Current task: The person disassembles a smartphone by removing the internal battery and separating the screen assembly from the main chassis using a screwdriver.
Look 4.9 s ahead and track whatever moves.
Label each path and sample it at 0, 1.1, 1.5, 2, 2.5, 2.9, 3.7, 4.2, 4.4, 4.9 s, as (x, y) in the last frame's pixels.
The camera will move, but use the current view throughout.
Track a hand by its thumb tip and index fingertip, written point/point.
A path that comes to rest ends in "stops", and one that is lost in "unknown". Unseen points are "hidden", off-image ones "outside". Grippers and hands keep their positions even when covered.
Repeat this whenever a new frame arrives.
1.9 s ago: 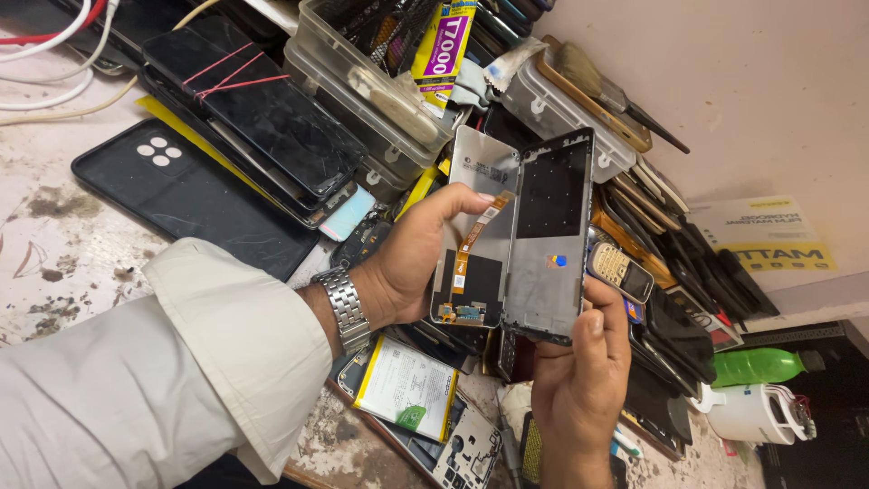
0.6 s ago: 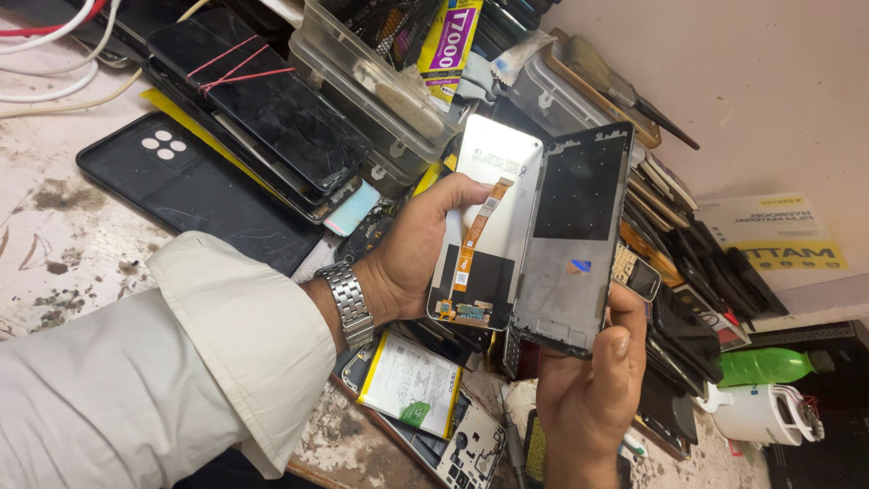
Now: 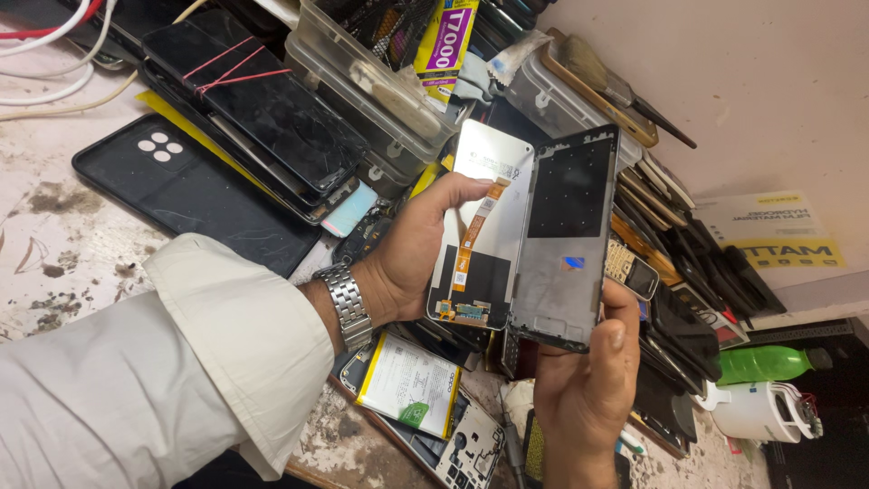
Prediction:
grey and black phone chassis: (563, 238) (551, 234) (549, 233) (562, 227) (560, 226) (557, 223) (538, 220) (531, 219) (527, 220) (525, 227)
left hand: (484, 181)/(540, 201) (495, 198)/(531, 218) (479, 157)/(535, 183) (460, 145)/(512, 153) (460, 149)/(504, 144) (458, 147)/(507, 148) (491, 174)/(526, 193) (505, 208)/(524, 211) (497, 216)/(523, 208) (500, 204)/(516, 207)
right hand: (622, 328)/(593, 282) (609, 304)/(584, 270) (595, 301)/(578, 269) (613, 299)/(589, 262) (614, 294)/(588, 259) (610, 290)/(577, 251) (583, 295)/(567, 258) (539, 299)/(562, 259) (516, 304)/(548, 255) (528, 298)/(553, 257)

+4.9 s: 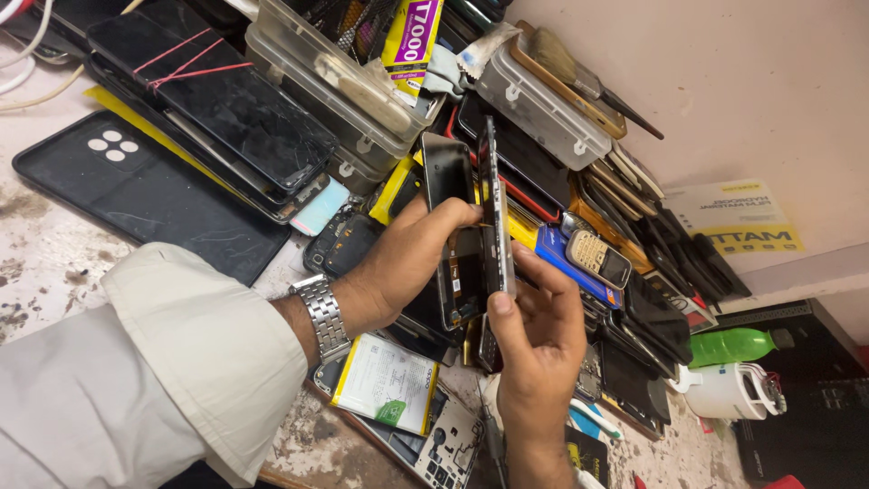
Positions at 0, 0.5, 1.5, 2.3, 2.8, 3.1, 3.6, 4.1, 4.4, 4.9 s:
grey and black phone chassis: (494, 228) (498, 232) (523, 225) (519, 219) (510, 213) (508, 214) (501, 215) (499, 214) (506, 214) (507, 214)
left hand: (469, 206)/(486, 208) (478, 219)/(488, 225) (489, 223)/(499, 229) (503, 231)/(504, 229) (502, 227)/(505, 207) (508, 244)/(502, 218) (501, 242)/(501, 218) (499, 231)/(492, 213) (473, 192)/(505, 226) (494, 235)/(491, 217)
right hand: (498, 296)/(521, 256) (519, 294)/(529, 261) (543, 288)/(552, 256) (565, 288)/(561, 260) (556, 282)/(555, 255) (557, 284)/(553, 255) (549, 283)/(548, 254) (550, 283)/(547, 252) (554, 283)/(547, 252) (559, 281)/(550, 249)

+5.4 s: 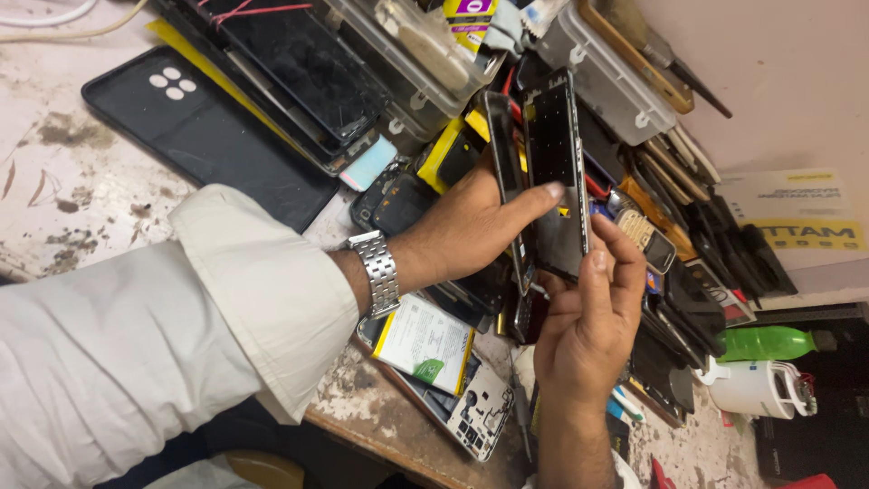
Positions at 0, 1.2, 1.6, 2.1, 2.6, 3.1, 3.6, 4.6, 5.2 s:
grey and black phone chassis: (557, 178) (483, 96) (476, 98) (479, 108) (487, 108) (485, 108) (549, 162) (543, 210) (545, 217)
red phone with black screen: (525, 84) (525, 84) (590, 109) (593, 106) (608, 111) (588, 119) stops
left hand: (556, 194)/(556, 152) (490, 29)/(539, 76) (492, 32)/(531, 82) (503, 49)/(527, 78) (513, 48)/(533, 69) (502, 46)/(530, 73) (545, 78)/(610, 126) (545, 124)/(601, 199) (560, 138)/(586, 215)
right hand: (603, 257)/(605, 223) (659, 208)/(673, 191) (582, 167)/(599, 154) (604, 154)/(632, 127) (614, 144)/(648, 129) (585, 169)/(612, 163) (639, 241)/(642, 227) (493, 282)/(522, 251) (523, 258)/(535, 244)

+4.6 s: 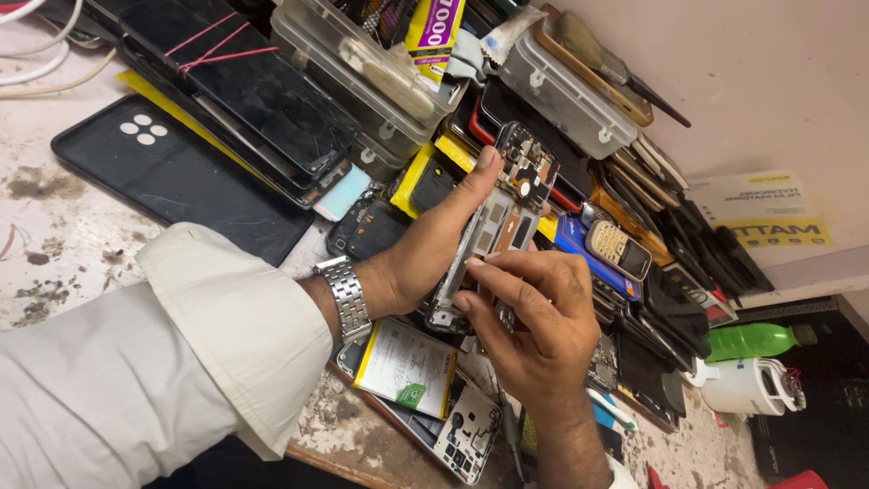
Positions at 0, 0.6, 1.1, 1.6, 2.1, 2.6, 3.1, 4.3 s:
grey and black phone chassis: (494, 228) (498, 234) (491, 234) (489, 235) (487, 232) (497, 257) (500, 257) (505, 262)
left hand: (484, 154)/(545, 214) (499, 164)/(535, 229) (495, 164)/(535, 231) (502, 176)/(514, 252) (483, 167)/(524, 229) (495, 191)/(537, 210) (497, 197)/(536, 245) (491, 198)/(536, 207)
right hand: (457, 298)/(476, 267) (481, 274)/(486, 260) (469, 288)/(485, 263) (497, 282)/(494, 259) (525, 281)/(527, 274) (506, 260)/(541, 256) (494, 271)/(516, 253) (500, 268)/(523, 241)

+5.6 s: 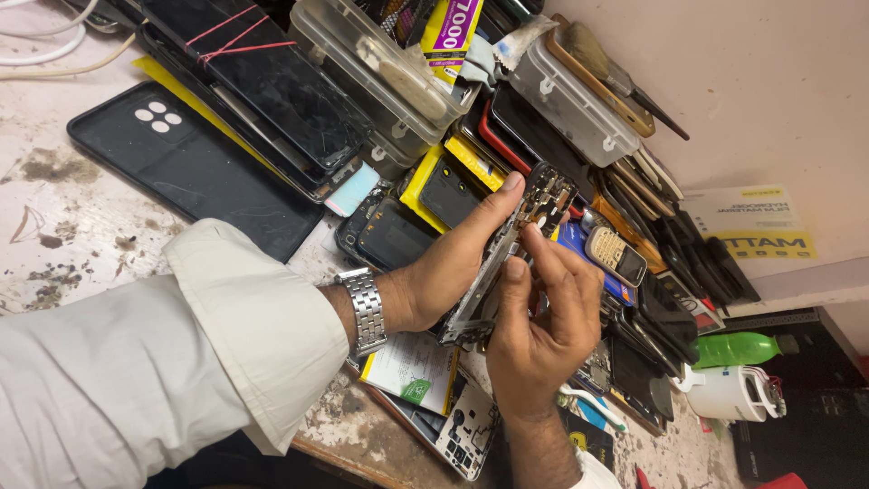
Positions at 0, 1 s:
left hand: (505, 182)/(562, 224) (510, 197)/(558, 256)

